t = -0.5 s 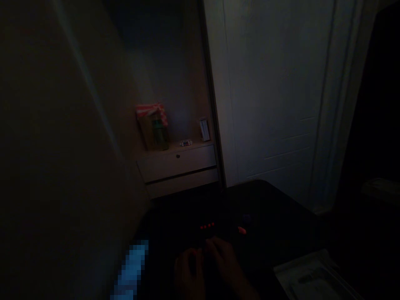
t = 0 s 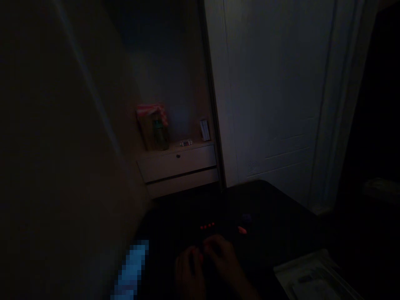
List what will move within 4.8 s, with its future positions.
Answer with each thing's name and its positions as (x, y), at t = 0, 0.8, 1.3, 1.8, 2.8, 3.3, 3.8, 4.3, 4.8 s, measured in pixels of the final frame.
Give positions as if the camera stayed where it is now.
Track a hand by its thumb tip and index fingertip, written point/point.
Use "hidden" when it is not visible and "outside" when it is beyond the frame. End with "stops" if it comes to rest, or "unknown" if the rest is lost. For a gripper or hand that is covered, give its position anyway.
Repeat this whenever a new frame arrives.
right hand: (206, 246)/(204, 244) (204, 244)/(206, 251) (206, 242)/(206, 250) (205, 245)/(207, 247) (206, 244)/(204, 246) (206, 243)/(205, 248) (206, 243)/(206, 250) (205, 241)/(205, 258) (206, 243)/(203, 244)

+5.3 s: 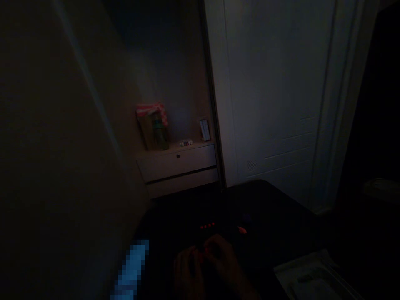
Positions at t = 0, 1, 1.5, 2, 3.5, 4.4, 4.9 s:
left hand: (196, 252)/(194, 249) (191, 252)/(190, 244) (188, 253)/(189, 245) (189, 253)/(188, 245) (192, 256)/(197, 258) (195, 253)/(194, 248) (198, 252)/(195, 252)
right hand: (204, 250)/(204, 249) (205, 244)/(202, 240) stops

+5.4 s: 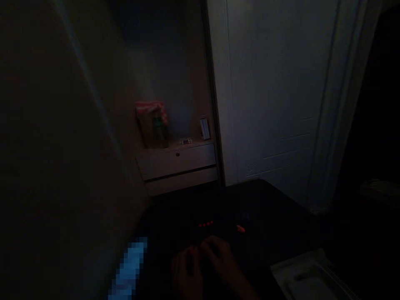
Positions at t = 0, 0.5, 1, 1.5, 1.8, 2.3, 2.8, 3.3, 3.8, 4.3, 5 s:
small red bead-like piece: (198, 247) (199, 247) (203, 247) (201, 248) (205, 247) (199, 246) (197, 247) (200, 244) (199, 245) (211, 229) (215, 225)
right hand: (202, 242)/(200, 249) (203, 243)/(202, 248) (202, 245)/(202, 247) (204, 243)/(204, 249) (203, 248)/(205, 247) (202, 244)/(202, 250) (201, 245)/(205, 255) (204, 244)/(201, 246) (203, 244)/(199, 248) (213, 232)/(209, 233) (216, 225)/(212, 227)

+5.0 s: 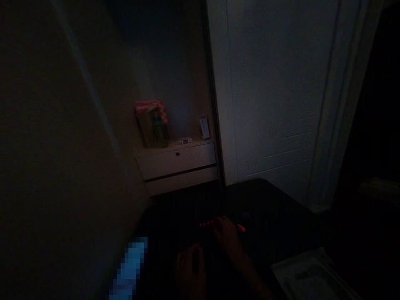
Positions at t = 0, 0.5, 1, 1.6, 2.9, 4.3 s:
right hand: (216, 225)/(212, 226) (218, 226)/(211, 225) (217, 225)/(212, 227) (216, 226)/(211, 225) (224, 223)/(216, 221) (218, 221)/(212, 222)

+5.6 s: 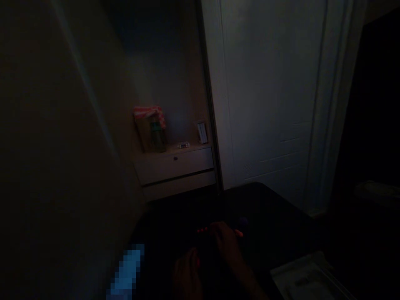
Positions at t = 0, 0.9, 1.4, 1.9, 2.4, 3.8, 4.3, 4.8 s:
right hand: (216, 229)/(208, 227) (212, 231)/(212, 233) (218, 231)/(209, 225) (214, 227)/(211, 231) (214, 232)/(210, 231) (208, 231)/(211, 234) (214, 226)/(209, 231) (215, 228)/(211, 226)

